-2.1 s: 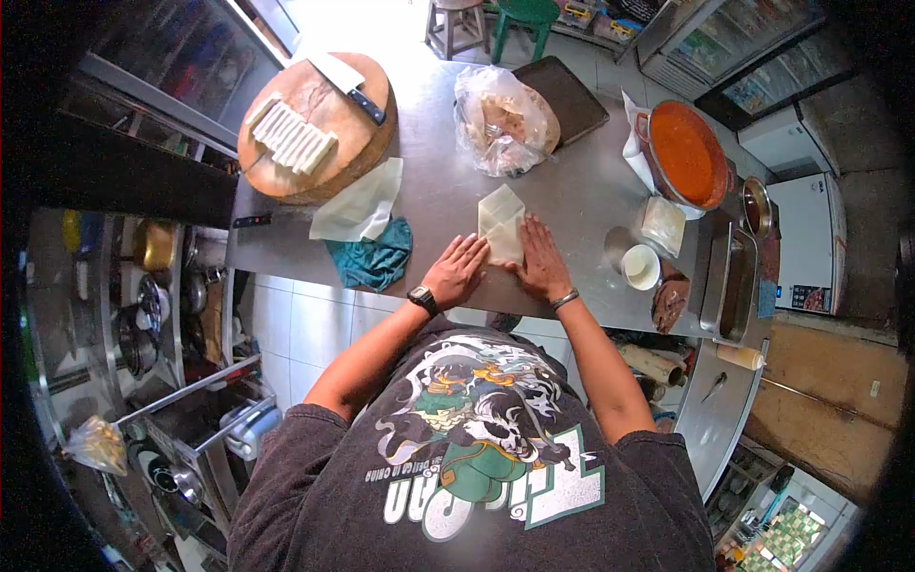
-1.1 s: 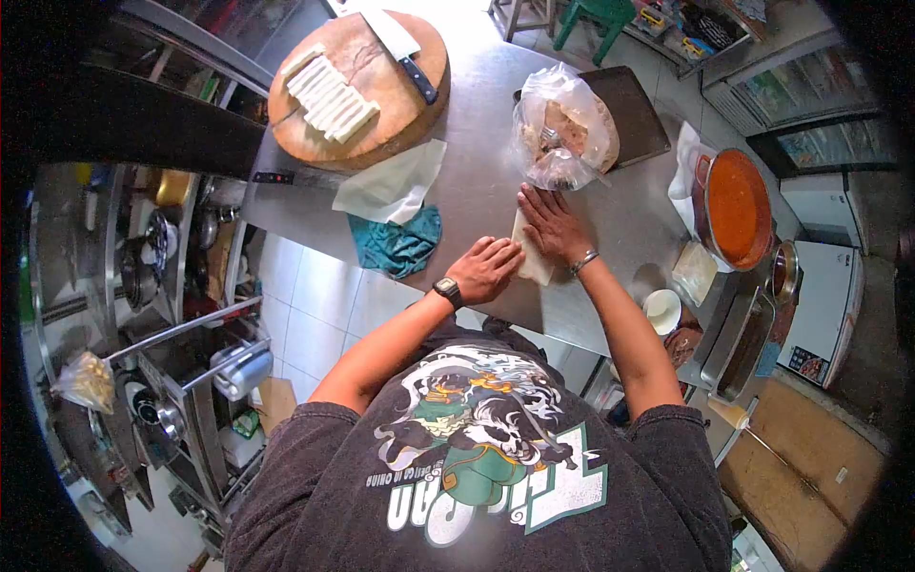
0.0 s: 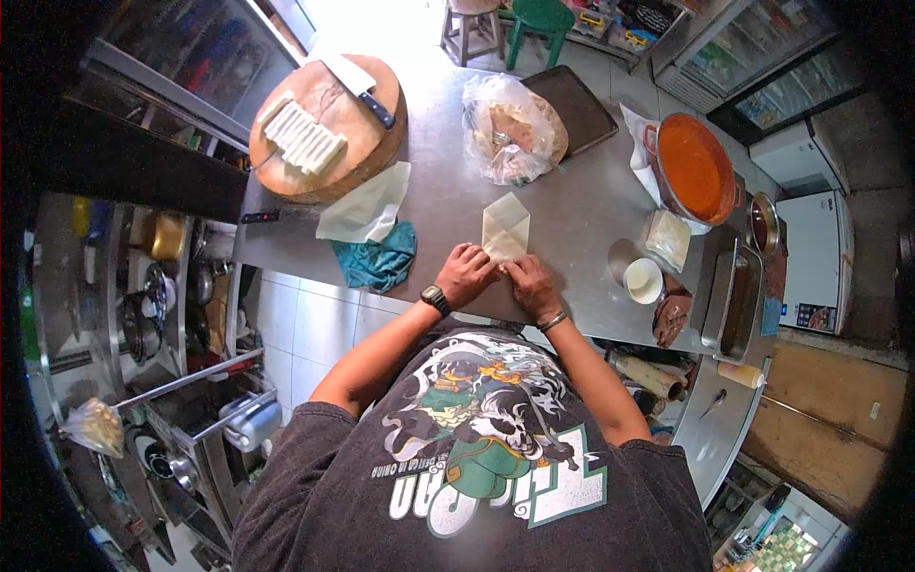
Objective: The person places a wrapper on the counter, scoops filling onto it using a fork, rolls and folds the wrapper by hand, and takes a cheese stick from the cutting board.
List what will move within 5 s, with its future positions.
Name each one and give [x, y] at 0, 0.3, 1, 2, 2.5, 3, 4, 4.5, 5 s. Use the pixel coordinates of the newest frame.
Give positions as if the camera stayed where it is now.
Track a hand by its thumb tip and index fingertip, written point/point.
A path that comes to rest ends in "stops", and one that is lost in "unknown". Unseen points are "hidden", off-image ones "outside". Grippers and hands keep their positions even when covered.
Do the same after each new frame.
left hand: [496, 275]/[493, 266] [497, 268]/[489, 264] [498, 263]/[488, 263] [485, 268]/[489, 262] [487, 265]/[486, 262] [492, 256]/[486, 255] [500, 254]/[490, 252] [492, 253]/[490, 250] [492, 256]/[487, 253]
right hand: [510, 275]/[506, 266] [508, 273]/[511, 267] [516, 263]/[513, 256] [509, 273]/[508, 261] [510, 270]/[510, 260] [510, 263]/[511, 256] [509, 261]/[509, 247] [519, 252]/[516, 245] [514, 258]/[515, 248]

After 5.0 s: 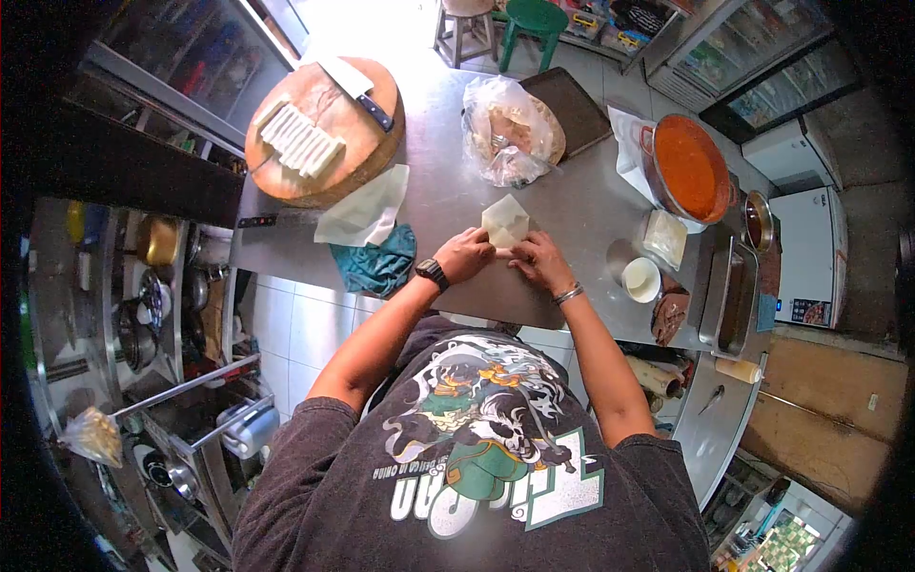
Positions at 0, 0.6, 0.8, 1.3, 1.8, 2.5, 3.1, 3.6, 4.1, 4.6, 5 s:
left hand: [492, 258]/[487, 255] [491, 244]/[493, 243] [494, 246]/[491, 245] [494, 247]/[493, 241] [489, 243]/[485, 242] [487, 230]/[485, 230] [486, 240]/[487, 217] [487, 235]/[488, 228] [488, 226]/[487, 224] [492, 224]/[499, 213] [497, 225]/[499, 216]
right hand: [514, 260]/[515, 250] [521, 249]/[518, 240] [523, 247]/[517, 237] [516, 252]/[516, 240] [518, 249]/[519, 237] [524, 238]/[520, 230] [522, 240]/[518, 228] [521, 234]/[523, 224] [526, 229]/[524, 220] [528, 230]/[521, 219] [520, 228]/[520, 218]

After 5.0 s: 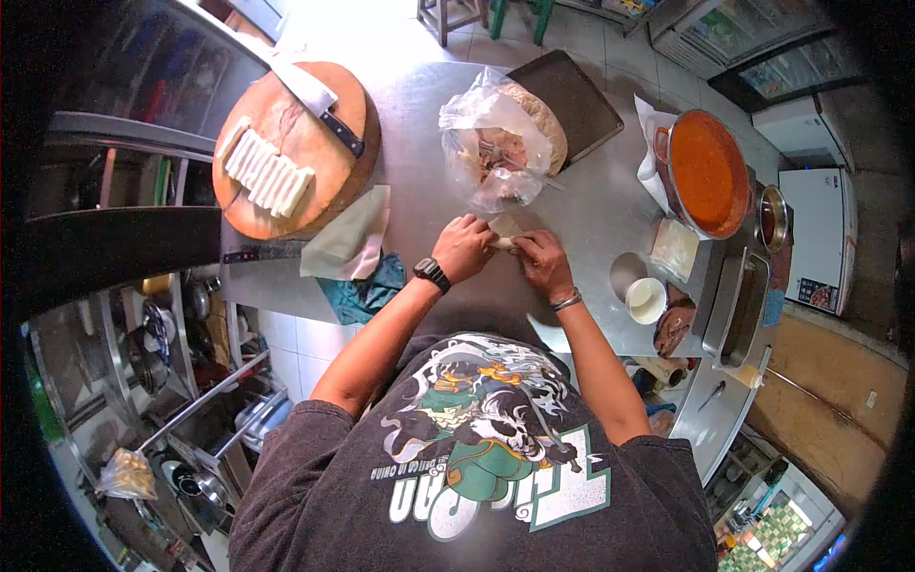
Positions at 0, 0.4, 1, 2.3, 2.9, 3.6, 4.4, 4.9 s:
filled spring roll wrapper: [503, 237] [509, 237] [502, 286] [498, 304] stops
left hand: [491, 249]/[493, 239] [497, 243]/[502, 229] [490, 298]/[495, 289] [473, 313]/[494, 304] [475, 313]/[493, 305] [474, 313]/[493, 305] [480, 309]/[489, 301] [477, 305]/[486, 297]
right hand: [515, 252]/[516, 241] [517, 246]/[515, 234] [510, 307]/[510, 295] [551, 331]/[565, 299] [497, 318]/[502, 291] [499, 320]/[503, 292] [593, 319]/[607, 317] [499, 318]/[508, 311]

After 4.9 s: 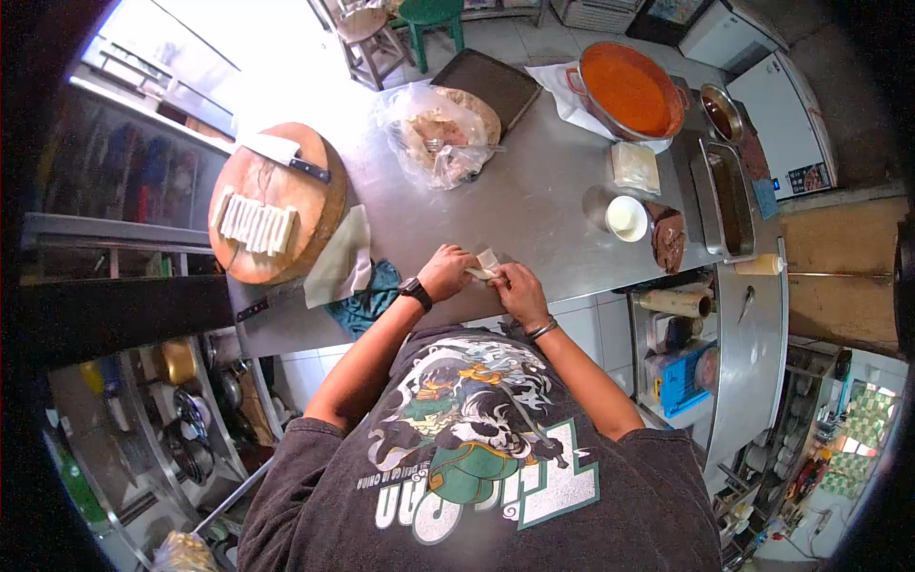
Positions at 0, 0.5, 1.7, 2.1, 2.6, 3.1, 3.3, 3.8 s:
filled spring roll wrapper: [485, 267] [483, 264] [487, 257] [485, 259] [498, 260] [508, 279] [508, 296] [508, 319]
left hand: [470, 280]/[476, 269] [468, 269]/[472, 264] [472, 261]/[477, 254] [475, 265]/[480, 255] [490, 268]/[493, 253] [500, 299]/[509, 286] [505, 308]/[509, 281] [516, 322]/[517, 287]
right hand: [493, 281]/[499, 273] [492, 272]/[500, 263] [490, 266]/[495, 248] [492, 266]/[495, 253] [500, 262]/[509, 241] [501, 291]/[519, 233] [500, 315]/[518, 234] [506, 335]/[511, 247]

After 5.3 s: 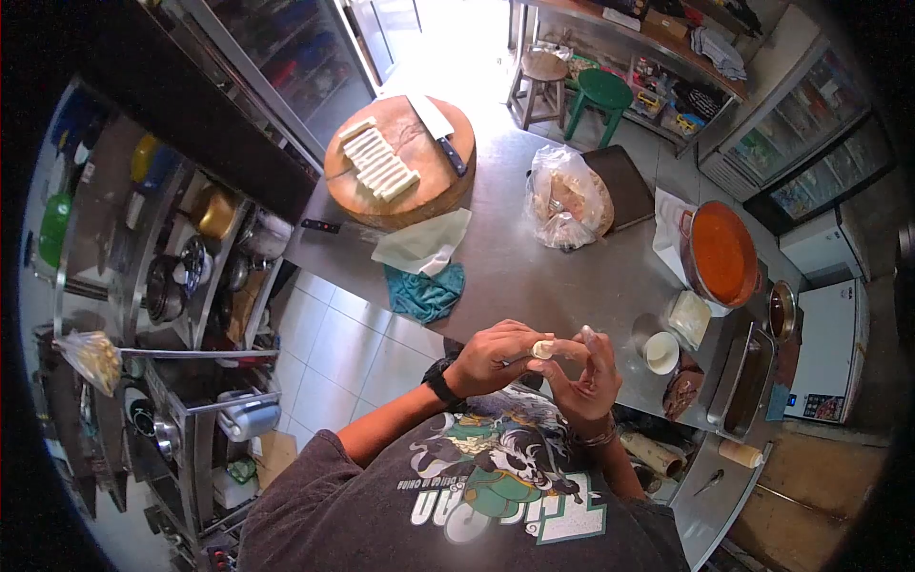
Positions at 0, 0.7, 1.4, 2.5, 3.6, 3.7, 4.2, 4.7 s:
filled spring roll wrapper: [542, 350] [520, 314] [488, 289] [412, 189] stops
left hand: [541, 365]/[548, 339] [503, 306]/[528, 306] [480, 290]/[494, 279] [407, 198]/[405, 189] [340, 141]/[343, 135] [337, 143]/[339, 134] [351, 142]/[351, 134] [348, 131]/[346, 122]
right hand: [536, 366]/[585, 325] [536, 355]/[581, 313] [554, 317]/[596, 281] [553, 308]/[573, 300] stops

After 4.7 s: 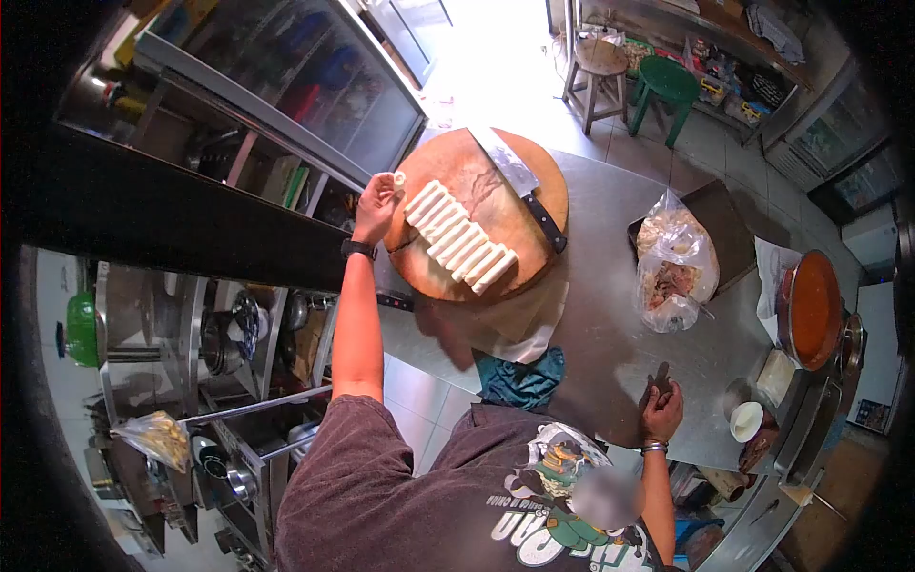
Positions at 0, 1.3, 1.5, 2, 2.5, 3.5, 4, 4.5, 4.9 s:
thin empty wrapper sheet: [515, 326] [515, 326] [515, 326] [515, 326] [554, 339] [641, 400] [633, 420] [627, 398] [599, 433]
white rolled stick: [399, 182] [420, 181] [418, 182] [405, 198] [405, 198] [405, 198] [405, 198] hidden hidden
left hand: [403, 191]/[398, 178] [420, 182]/[423, 180] [420, 184]/[422, 182] [500, 345]/[505, 323] [521, 336]/[522, 328] [605, 390]/[598, 397] [614, 411]/[632, 404] [607, 426]/[624, 413] [586, 430]/[589, 437]
right hand: [655, 387]/[672, 379] [656, 387]/[671, 380] [654, 387]/[671, 379] [582, 355]/[604, 344] [562, 350]/[583, 332] [681, 398]/[702, 384] [641, 424]/[655, 400] [606, 430]/[611, 416] [578, 441]/[619, 423]

